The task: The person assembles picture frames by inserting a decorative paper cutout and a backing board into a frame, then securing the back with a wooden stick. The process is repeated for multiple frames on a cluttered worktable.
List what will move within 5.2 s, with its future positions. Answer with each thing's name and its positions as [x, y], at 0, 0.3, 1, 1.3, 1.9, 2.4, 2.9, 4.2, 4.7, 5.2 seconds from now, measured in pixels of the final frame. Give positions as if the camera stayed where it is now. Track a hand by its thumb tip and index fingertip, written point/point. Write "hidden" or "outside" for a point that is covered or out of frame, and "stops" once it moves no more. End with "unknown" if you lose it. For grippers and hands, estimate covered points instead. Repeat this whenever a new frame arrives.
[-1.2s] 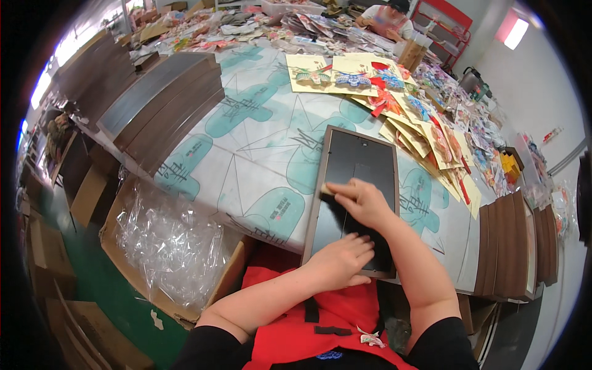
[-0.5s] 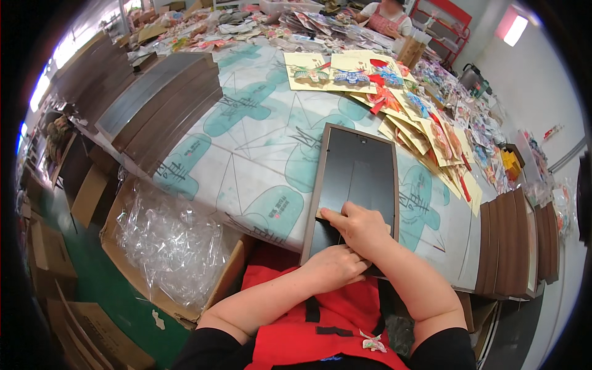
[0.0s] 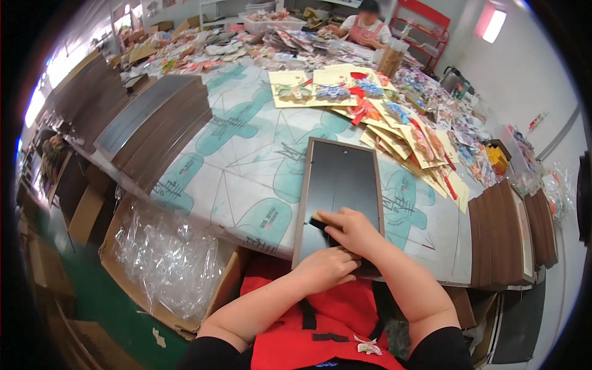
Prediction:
flat wooden stick: [324, 221] [387, 189] [369, 177] [387, 196] [378, 220] [391, 223] [388, 264] [384, 260] [415, 235] [415, 235]
left hand: [351, 278]/[358, 262] [363, 272]/[370, 255] stops
right hand: [334, 221]/[324, 211] [384, 183]/[382, 179] [367, 187]/[369, 171] [386, 201]/[385, 187] [376, 235]/[376, 218] [390, 223]/[388, 215] [381, 265]/[387, 265] [377, 261]/[384, 262] [380, 214]/[379, 199] [378, 213]/[377, 199]

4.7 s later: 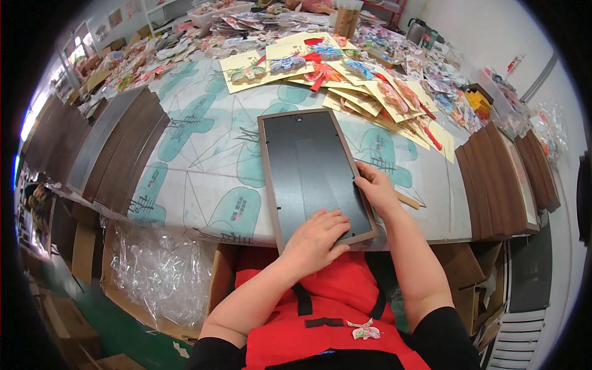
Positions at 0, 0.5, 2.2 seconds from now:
brown picture frame with black backing: [312, 177] [311, 177] [313, 204]
left hand: [344, 247]/[347, 226] [347, 249]/[349, 228] [275, 257]/[281, 246]
right hand: [358, 179]/[355, 164] [355, 179]/[352, 164] [333, 283]/[329, 247]

